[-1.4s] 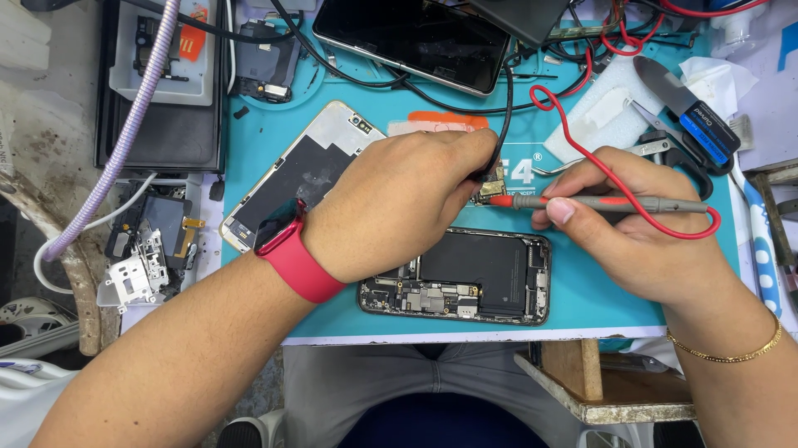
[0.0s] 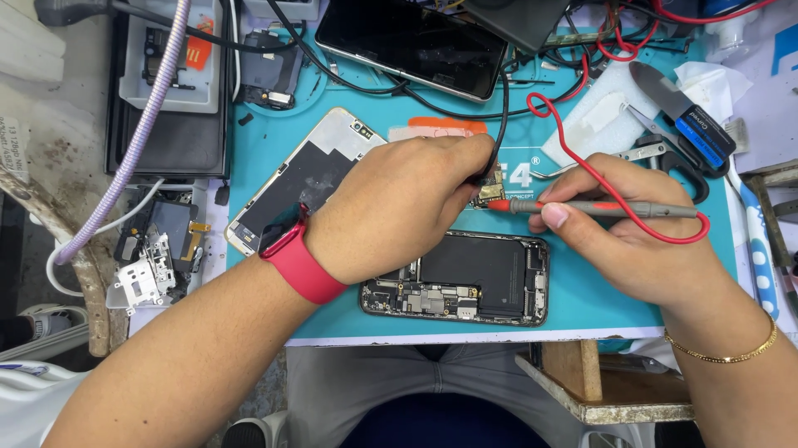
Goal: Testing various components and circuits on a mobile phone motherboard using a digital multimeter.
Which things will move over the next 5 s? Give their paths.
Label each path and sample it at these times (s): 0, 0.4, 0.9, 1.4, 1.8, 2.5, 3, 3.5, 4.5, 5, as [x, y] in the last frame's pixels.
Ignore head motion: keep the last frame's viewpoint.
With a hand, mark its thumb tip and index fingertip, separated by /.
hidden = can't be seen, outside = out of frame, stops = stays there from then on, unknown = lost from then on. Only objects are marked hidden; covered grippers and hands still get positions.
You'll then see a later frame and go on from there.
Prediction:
red and grey multimeter probe: [594, 208] [594, 209] [592, 207] [591, 206] [591, 205] [588, 206] [612, 198] [621, 189] [617, 195] [607, 198]
right hand: [546, 207]/[545, 206] [546, 207]/[544, 206] [547, 207]/[547, 203] [544, 206]/[548, 204] [545, 206]/[547, 204] [543, 206]/[543, 202] [566, 193]/[553, 181] [560, 188]/[552, 180] [552, 192]/[544, 183] [544, 198]/[537, 186]

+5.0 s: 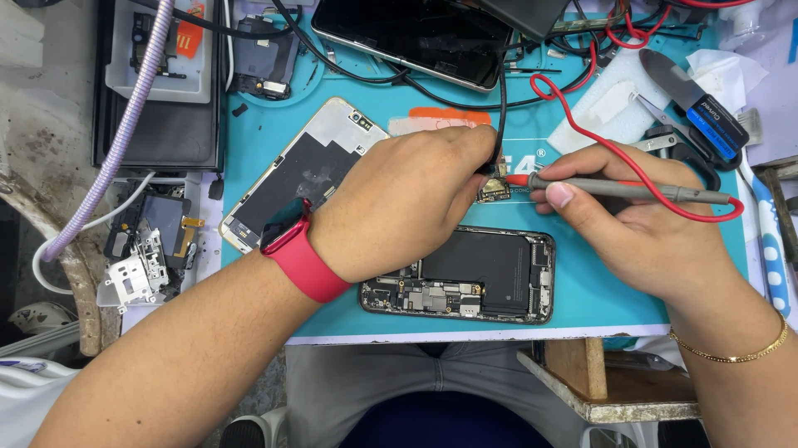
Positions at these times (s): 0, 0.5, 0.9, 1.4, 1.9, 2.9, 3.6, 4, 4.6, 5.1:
red and grey multimeter probe: [616, 189] [628, 191] [607, 205] [598, 215] [583, 247] [634, 198] [628, 204] stops
right hand: [551, 190]/[543, 178] [558, 192]/[565, 184] [542, 205]/[559, 193] [535, 214]/[550, 204] [526, 234]/[543, 226] [561, 190]/[561, 193] [558, 191]/[558, 196] stops

